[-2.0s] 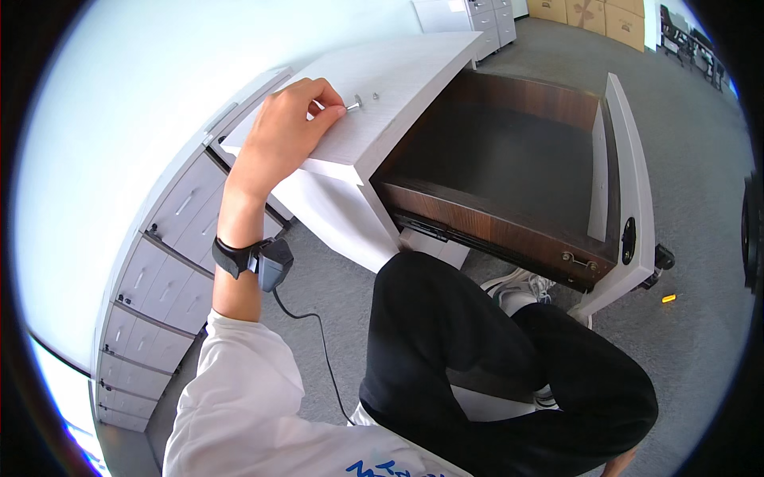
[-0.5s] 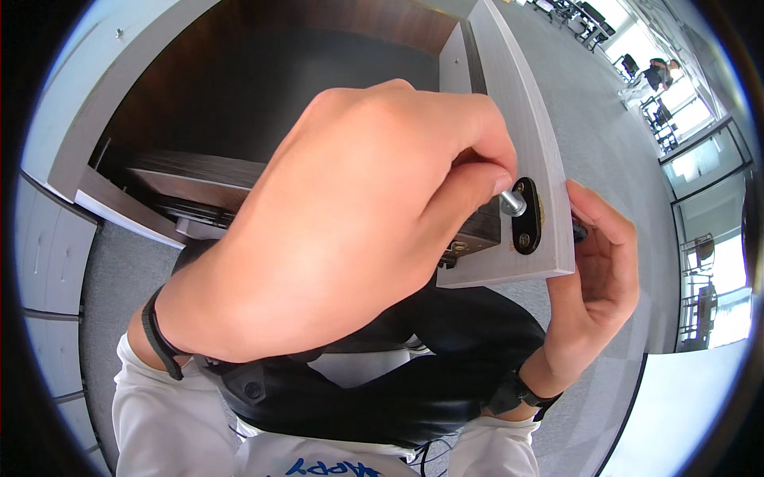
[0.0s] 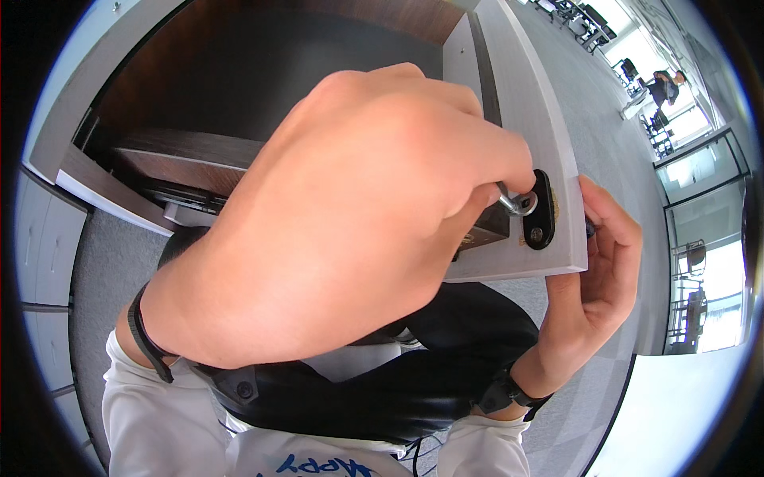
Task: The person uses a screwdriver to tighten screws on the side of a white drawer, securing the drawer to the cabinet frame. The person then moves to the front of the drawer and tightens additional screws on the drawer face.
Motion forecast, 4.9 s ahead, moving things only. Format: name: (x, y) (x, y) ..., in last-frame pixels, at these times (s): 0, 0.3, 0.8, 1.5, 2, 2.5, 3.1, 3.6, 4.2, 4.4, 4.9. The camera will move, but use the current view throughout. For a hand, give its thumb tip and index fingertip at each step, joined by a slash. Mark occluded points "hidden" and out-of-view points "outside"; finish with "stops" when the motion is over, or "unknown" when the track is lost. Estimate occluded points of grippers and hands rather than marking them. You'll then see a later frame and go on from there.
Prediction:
silver lock cam with pin: (518, 203) (513, 205) hidden hidden hidden (547, 160) hidden hidden hidden (553, 177) (348, 140)
left hand: (480, 190)/(538, 182) (453, 203)/(500, 190) (412, 134)/(420, 108) (490, 165)/(516, 143) (499, 166)/(524, 147) (518, 168)/(538, 150) (528, 172)/(542, 152) (536, 167)/(555, 150) (496, 183)/(515, 162) (518, 194)/(564, 141) unknown
right hand: (552, 242)/(586, 183) (547, 248)/(580, 185) (504, 178)/(519, 102) (565, 215)/(586, 143) (589, 223)/(593, 148) (578, 255)/(567, 162) (585, 257)/(574, 167) (592, 252)/(572, 170) (600, 249)/(572, 179) (600, 251)/(580, 187) (400, 188)/(371, 135)

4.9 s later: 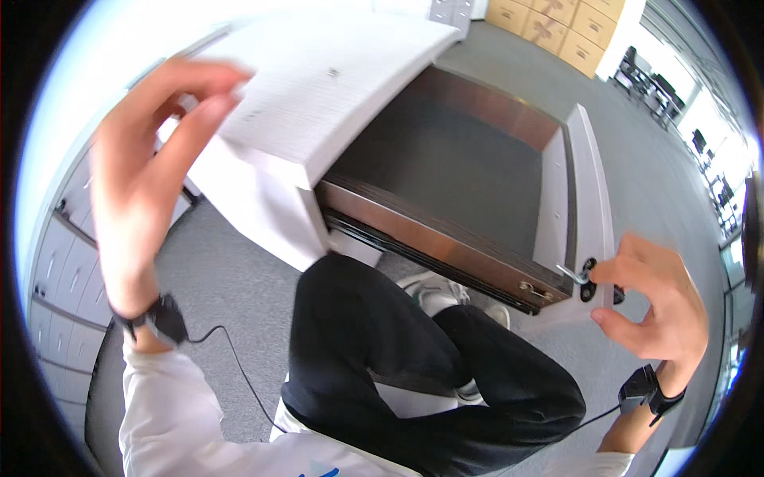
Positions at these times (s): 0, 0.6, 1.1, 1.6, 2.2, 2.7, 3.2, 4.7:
silver lock cam with pin: (575, 275) (583, 284) (606, 298) (613, 288) (617, 293) (620, 299) (621, 304) (641, 317)
small silver screw: (332, 73) hidden hidden hidden hidden hidden (619, 288) hidden
left hand: (228, 98)/(250, 73) (309, 54)/(312, 52) (569, 303)/(587, 298) (586, 267)/(596, 260) (592, 287)/(595, 274) (613, 283)/(615, 275) (618, 299)/(623, 290) (629, 308)/(639, 299)
right hand: (601, 316)/(601, 280) (615, 324)/(618, 294) (629, 342)/(626, 302) (633, 343)/(630, 298) (635, 349)/(634, 300) (639, 354)/(636, 302) (640, 358)/(637, 300) (649, 367)/(653, 312)

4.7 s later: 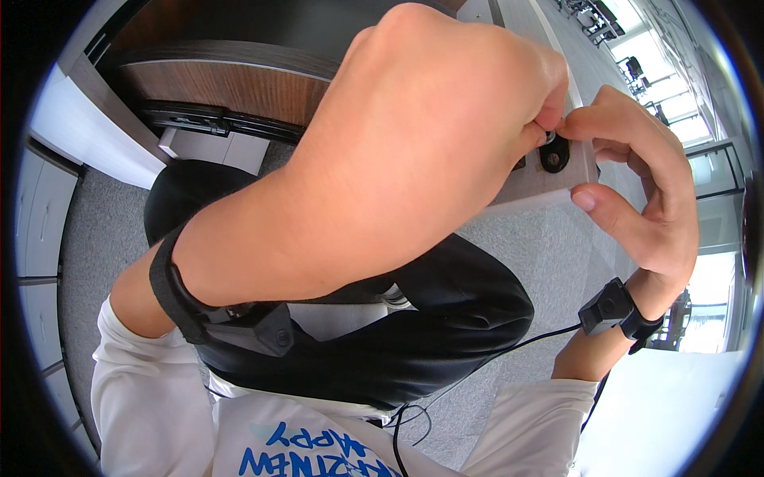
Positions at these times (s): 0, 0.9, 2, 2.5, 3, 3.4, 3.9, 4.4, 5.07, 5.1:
silver lock cam with pin: (548, 137) (570, 133) (582, 121) (587, 119) (590, 113) (593, 108) (591, 106) (596, 101) (590, 105) (591, 104)
left hand: (522, 120)/(534, 104) (558, 118)/(580, 111) (568, 102)/(583, 97) (581, 114)/(592, 101) unknown
right hand: (579, 216)/(566, 132) (604, 217)/(591, 126) (614, 207)/(605, 117) (615, 201)/(605, 115) (624, 194)/(609, 111) (626, 190)/(612, 106) (621, 183)/(606, 103) (629, 177)/(614, 98) (625, 182)/(609, 100) (625, 182)/(609, 101)

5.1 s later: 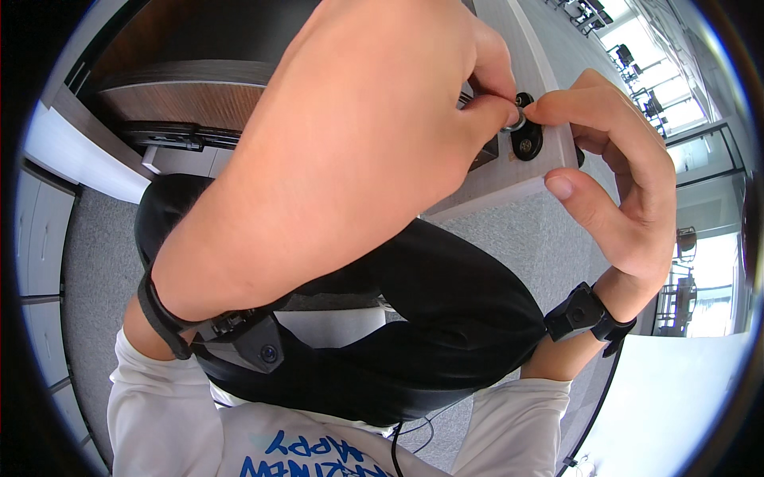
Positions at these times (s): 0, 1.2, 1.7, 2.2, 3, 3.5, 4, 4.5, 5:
silver lock cam with pin: (517, 123) (531, 107) (531, 109) (535, 97) (531, 112) (518, 119) (505, 135) stops
small silver screw: hidden hidden hidden hidden hidden (520, 113) (504, 130) (500, 132) (496, 135)
right hand: (555, 196)/(540, 115) (572, 181)/(550, 102) (572, 184)/(553, 104) (579, 172)/(556, 89) (570, 182)/(552, 106) (556, 189)/(538, 116) (539, 197)/(523, 127) (539, 201)/(523, 130) (533, 206)/(519, 132)

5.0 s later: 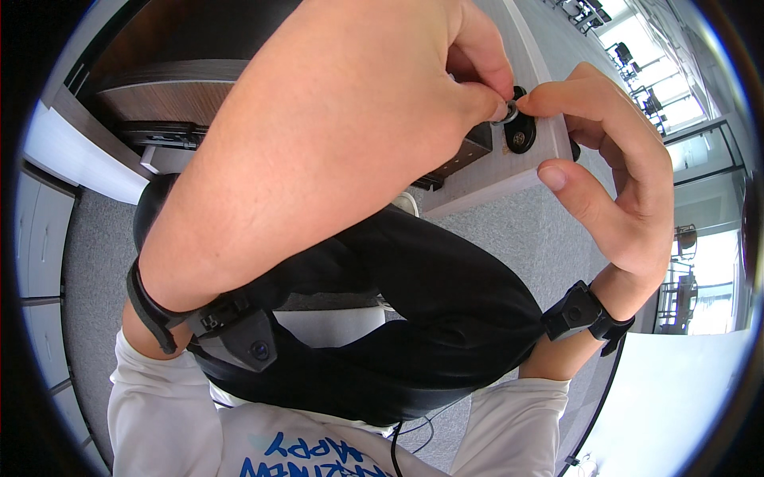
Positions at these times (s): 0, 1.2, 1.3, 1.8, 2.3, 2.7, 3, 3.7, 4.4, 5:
silver lock cam with pin: (510, 113) (510, 103) (511, 104) (514, 98) (518, 92) (517, 92) (521, 88) (525, 85) (525, 81) (525, 77)
small silver screw: (509, 104) (507, 94) (508, 98) (512, 92) (514, 87) (515, 82) (519, 79) hidden hidden (523, 70)
left hand: (503, 99)/(503, 103) (480, 112)/(485, 105) (467, 105)/(474, 99) (476, 82)/(488, 72) (466, 91)/(482, 80) (474, 79)/(493, 67) (491, 79)/(506, 62) (496, 87)/(511, 70) (519, 71)/(538, 57) (485, 71)/(506, 55)
right hand: (548, 186)/(530, 108) (550, 168)/(530, 98) (548, 168)/(528, 98) (558, 162)/(534, 88) (560, 160)/(535, 84) (562, 164)/(540, 83) (565, 164)/(543, 82) (571, 157)/(547, 76) (574, 149)/(547, 71) (575, 146)/(548, 69)

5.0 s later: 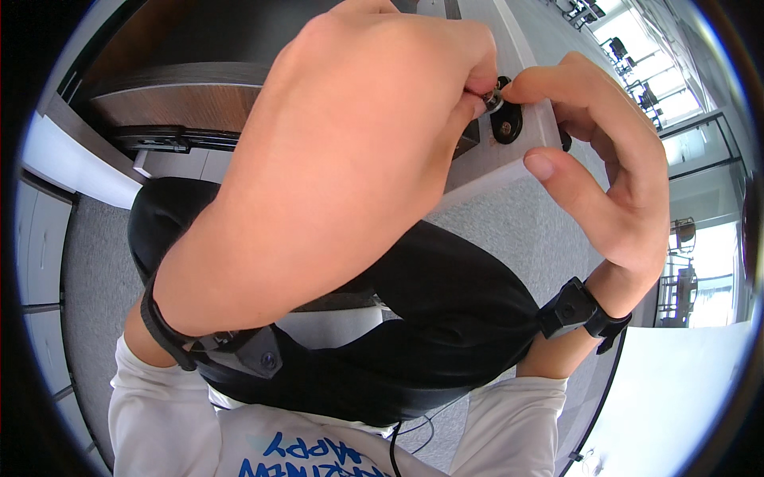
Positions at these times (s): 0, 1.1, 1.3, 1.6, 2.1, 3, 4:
left hand: (455, 100)/(474, 85) (468, 100)/(472, 90) (459, 101)/(463, 88) (446, 100)/(467, 86) (468, 93)/(488, 86) (455, 97)/(472, 84) (499, 102)/(513, 88)

